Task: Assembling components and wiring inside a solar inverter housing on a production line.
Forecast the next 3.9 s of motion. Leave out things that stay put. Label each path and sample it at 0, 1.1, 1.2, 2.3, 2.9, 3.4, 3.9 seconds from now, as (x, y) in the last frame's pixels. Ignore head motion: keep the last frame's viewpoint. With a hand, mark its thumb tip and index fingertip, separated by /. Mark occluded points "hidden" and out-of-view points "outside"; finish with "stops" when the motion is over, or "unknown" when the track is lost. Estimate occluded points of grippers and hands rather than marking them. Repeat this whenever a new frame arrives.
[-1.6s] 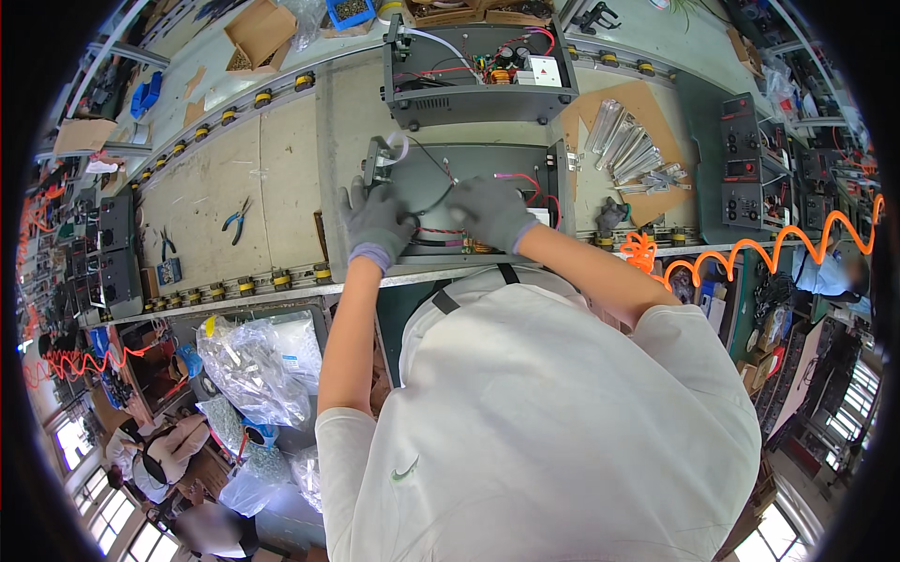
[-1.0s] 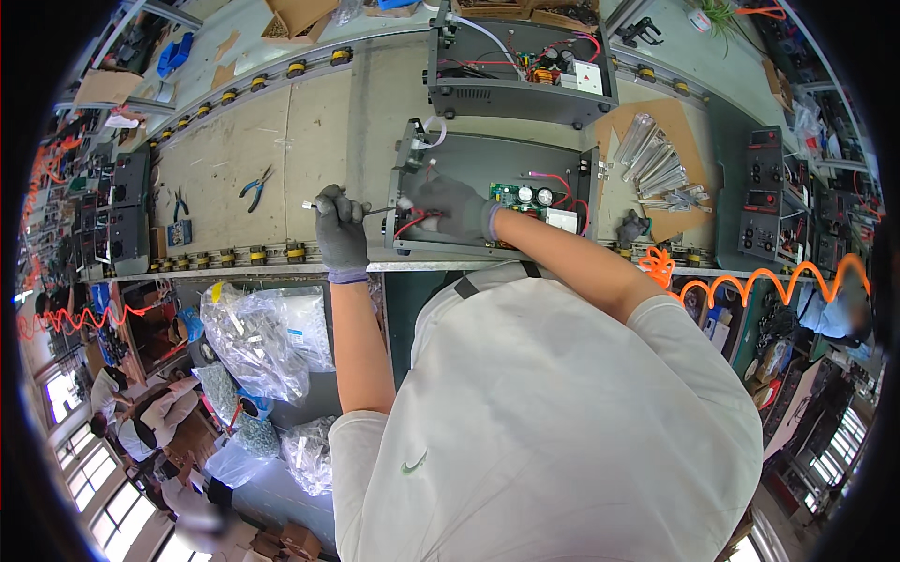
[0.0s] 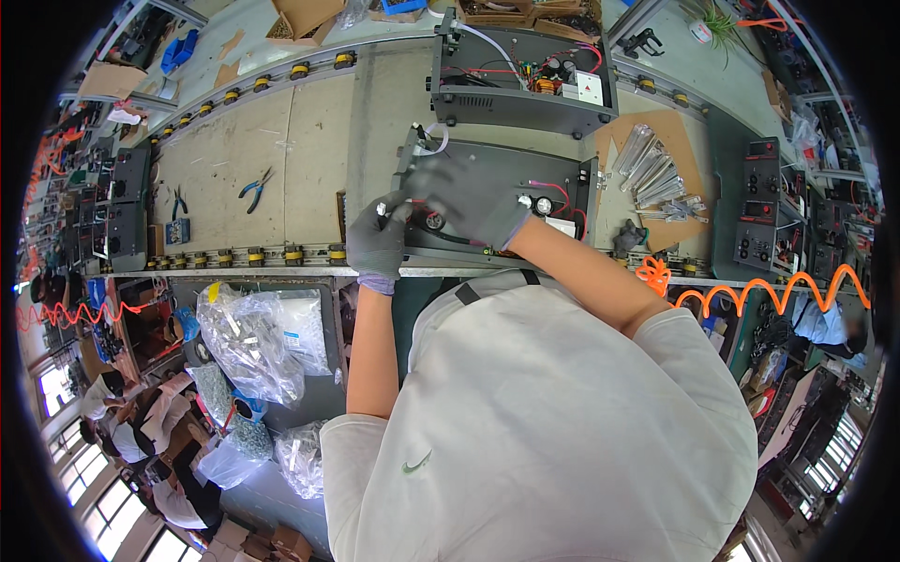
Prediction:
black cable with white connector: (384, 216) (371, 189) (377, 188) (393, 163) (393, 166) (390, 168) (398, 166)
red and black twisted wire: (419, 201) (440, 208) (440, 208) (448, 204) stops
left hand: (405, 208)/(398, 196) (374, 185)/(370, 174) (380, 182)/(373, 171) (408, 193)/(402, 176) (407, 195)/(402, 176) (406, 195)/(404, 181) (410, 201)/(405, 195)
right hand: (438, 193)/(428, 160) (436, 177)/(438, 169) stops

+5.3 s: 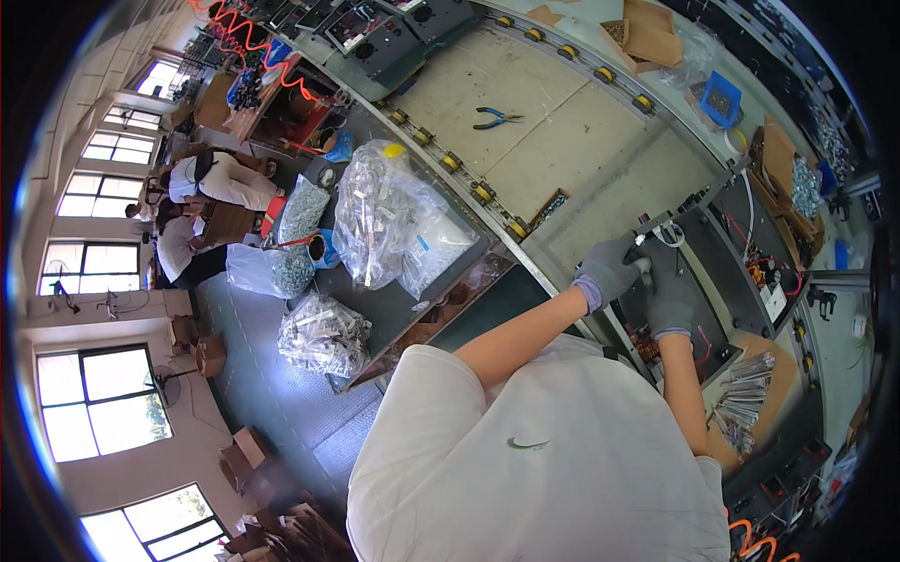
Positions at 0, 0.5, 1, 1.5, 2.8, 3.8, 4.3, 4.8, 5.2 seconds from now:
black cable with white connector: (631, 249) (628, 259) (617, 227) (615, 234) (603, 233) (625, 224) (625, 225) (630, 232) (628, 247)
red and black twisted wire: hidden hidden (631, 271) (628, 272) (650, 259) (633, 269) (628, 271) (648, 286) (667, 301)
left hand: (642, 263)/(640, 254) (636, 268)/(632, 258) (609, 248)/(615, 223) (606, 249)/(612, 225) (621, 241)/(623, 233) (622, 238)/(624, 222) (622, 238)/(624, 224) (623, 244)/(623, 225) (637, 260)/(647, 232)
right hand: (647, 280)/(653, 267) (644, 277)/(649, 258) (645, 254)/(651, 253) (636, 247)/(643, 246) (643, 271)/(645, 266) (644, 254)/(645, 247) (641, 248)/(639, 244) (643, 241)/(644, 233) (687, 244)/(678, 236)

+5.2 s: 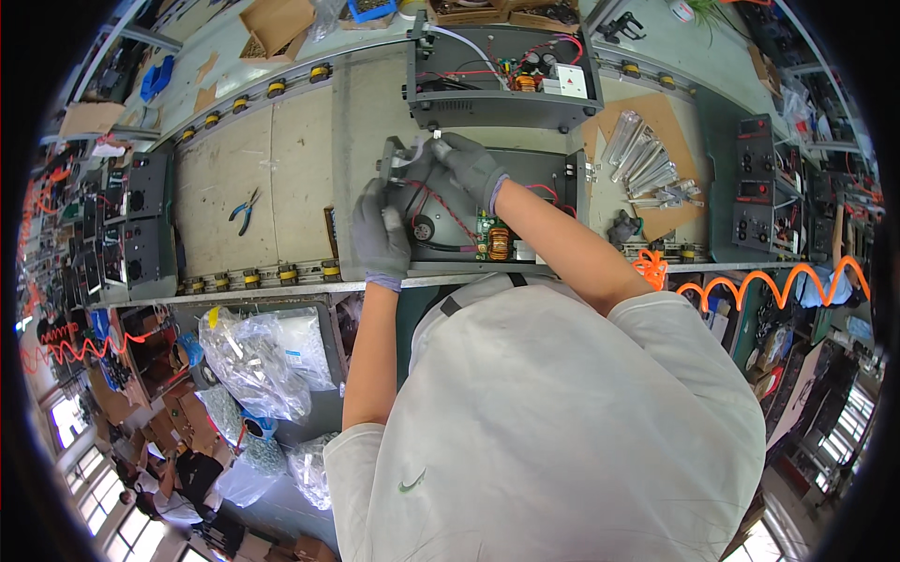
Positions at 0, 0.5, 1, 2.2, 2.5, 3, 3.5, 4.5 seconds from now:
black cable with white connector: (384, 208) hidden hidden hidden (374, 158) (355, 174) (371, 176) (387, 160)
white ribbon cable: (416, 152) (417, 155) (349, 164) (395, 151) (402, 145) stops
thin black wire: hidden hidden hidden hidden hidden (466, 125) (454, 154) (523, 153)
left hand: (402, 207)/(384, 179) (380, 161)/(373, 145) (371, 173)/(372, 161) (386, 185)/(376, 160) (394, 178)/(386, 172) (373, 185)/(378, 178) (390, 186)/(380, 175) (404, 170)/(377, 152)
right hand: (429, 142)/(419, 145) (424, 160)/(419, 161) (413, 161)/(416, 158) (408, 157)/(415, 161) (404, 144)/(408, 151) (451, 154)/(455, 154) (416, 184)/(407, 176) (427, 162)/(426, 157)

